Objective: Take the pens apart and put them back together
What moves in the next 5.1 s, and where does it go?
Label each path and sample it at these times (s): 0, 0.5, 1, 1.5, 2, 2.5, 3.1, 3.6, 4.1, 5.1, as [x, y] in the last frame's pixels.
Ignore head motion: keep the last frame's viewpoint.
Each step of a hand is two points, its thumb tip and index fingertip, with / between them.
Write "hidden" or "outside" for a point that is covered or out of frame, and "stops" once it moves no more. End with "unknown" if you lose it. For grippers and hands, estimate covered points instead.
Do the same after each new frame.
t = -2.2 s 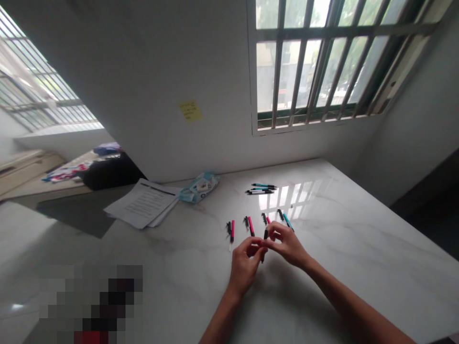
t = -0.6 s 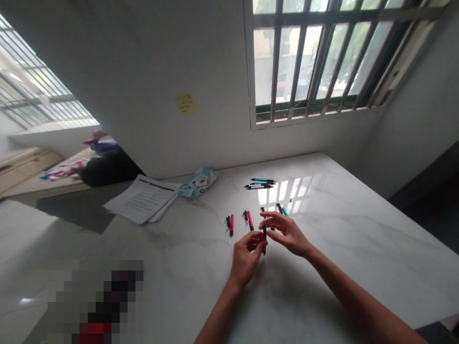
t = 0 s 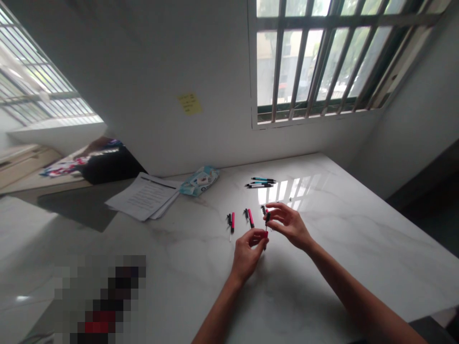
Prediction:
red pen barrel: [265, 240] [267, 240] [267, 239] [265, 238] [262, 239] [246, 233] [240, 231] [243, 232] [244, 233] [251, 236]
black pen top with clip: [268, 217] [300, 188] [293, 198] stops
thin ink refill: [266, 227] [267, 226] [267, 223] [263, 222] [266, 230] [269, 238] [302, 203] [303, 209] [301, 211] [303, 214]
left hand: [269, 237]/[268, 236] [269, 238]/[268, 237] [269, 237]/[269, 236] [267, 235]/[266, 234] [266, 234]/[266, 233] [259, 230]/[258, 225] [255, 227]/[251, 223] [257, 228]/[254, 226] [259, 229]/[256, 227] [270, 237]/[264, 235]
right hand: [267, 225]/[265, 208] [299, 192]/[297, 185] [295, 202]/[292, 197] [295, 201]/[294, 196] [261, 228]/[260, 229] [263, 232]/[261, 228] [302, 201]/[301, 200] [306, 211]/[302, 208] [302, 209]/[298, 205] [267, 242]/[261, 239]

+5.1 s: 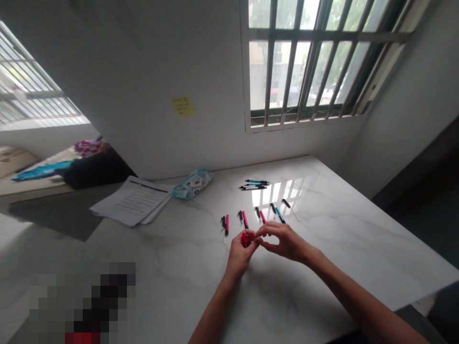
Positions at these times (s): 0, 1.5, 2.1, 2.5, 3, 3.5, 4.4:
red pen barrel: [246, 238] [260, 230] [296, 200] [301, 209] [304, 208] [298, 209] [296, 211]
left hand: [264, 238]/[258, 237] [253, 230]/[251, 227] [263, 236]/[260, 233] [265, 237]/[263, 236] stops
right hand: [262, 244]/[255, 240] [262, 234]/[266, 232] [294, 202]/[291, 197] [303, 210]/[297, 208] [303, 208]/[299, 208] [299, 211]/[295, 210] [296, 212]/[293, 211]

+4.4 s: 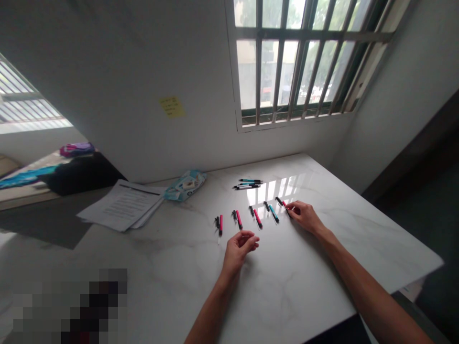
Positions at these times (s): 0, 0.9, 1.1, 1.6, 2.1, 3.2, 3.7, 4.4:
white pen barrel with black grip: [246, 187] [246, 187] [246, 187] [246, 187] [246, 187] [254, 231] stops
right hand: [289, 210]/[286, 209] [259, 240]/[257, 234] [271, 214]/[268, 211] [283, 210]/[278, 208] [271, 194]/[269, 193] [258, 221]/[266, 232] [261, 223]/[260, 223] [292, 226]/[288, 223]

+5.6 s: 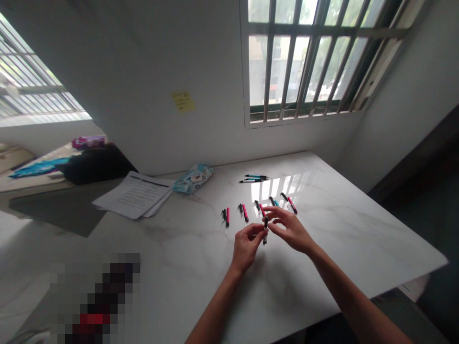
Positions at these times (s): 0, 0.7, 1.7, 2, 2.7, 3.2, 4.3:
white pen barrel with black grip: [265, 235] [265, 236] [265, 236] [265, 236] [266, 236] [267, 237] [248, 226]
black pen top with clip: [265, 222] [267, 223] [283, 194] [304, 207] [299, 222] stops
thin ink refill: hidden hidden [268, 223] [268, 222] [269, 221] [271, 226] [294, 225]
left hand: [269, 231]/[268, 229] [268, 231]/[267, 229] [269, 232]/[267, 231] [269, 232]/[267, 231] [270, 232]/[267, 231] [273, 235]/[270, 232] [260, 225]/[259, 224]
right hand: [266, 225]/[261, 211] [267, 227]/[261, 212] [280, 202]/[281, 188] [302, 211]/[301, 204] [300, 224]/[298, 216] [272, 229]/[270, 228] [296, 232]/[294, 227]

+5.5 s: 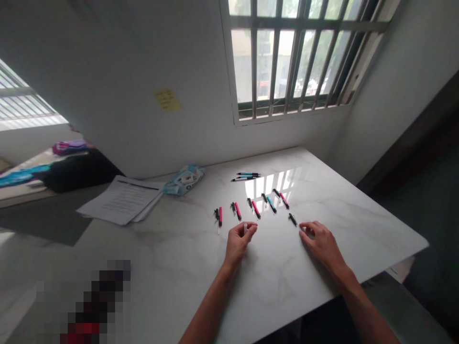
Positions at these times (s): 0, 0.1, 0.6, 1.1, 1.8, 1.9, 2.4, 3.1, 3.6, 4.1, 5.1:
white pen barrel with black grip: [245, 228] [245, 229] [246, 229] [253, 235] [247, 238] [247, 238] [260, 236] [275, 229] [312, 215] [302, 224] [298, 224]
left hand: [257, 226]/[257, 227] [257, 226]/[257, 227] [258, 227]/[258, 230] [267, 236]/[260, 247] [255, 224]/[259, 222] [252, 224]/[257, 220] [257, 226]/[255, 222] [269, 237]/[263, 236] [267, 233]/[264, 232] [266, 233]/[263, 233] [272, 241]/[266, 235]
right hand: [302, 231]/[300, 227] [302, 230]/[299, 227] [298, 230]/[294, 223] [268, 246]/[261, 236] [287, 225]/[278, 219] [291, 223]/[282, 218] [281, 236]/[278, 232] [274, 228]/[274, 226] [312, 218]/[314, 216] [306, 230]/[305, 227] [283, 240]/[280, 233]

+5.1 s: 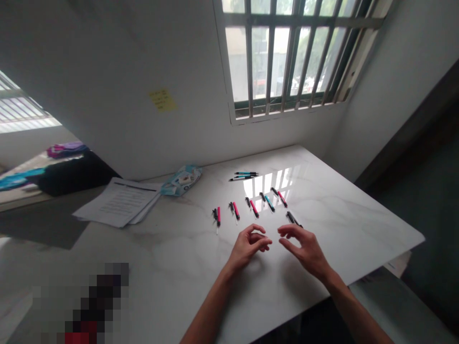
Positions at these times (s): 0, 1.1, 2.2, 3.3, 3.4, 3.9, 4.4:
black pen: [245, 175] [245, 175] [247, 177] [243, 221] [244, 221] [246, 223] [244, 226]
left hand: [271, 239]/[264, 234] [272, 242]/[271, 233] [250, 225]/[252, 228] [246, 225]/[247, 221] [246, 225]/[248, 220] [247, 219]/[253, 222] [247, 220]/[251, 218]
right hand: [281, 238]/[279, 232] [296, 226]/[291, 223] [256, 178]/[253, 177] [246, 214]/[254, 217] [247, 213]/[252, 216] [252, 208]/[252, 203] [274, 218]/[270, 218]

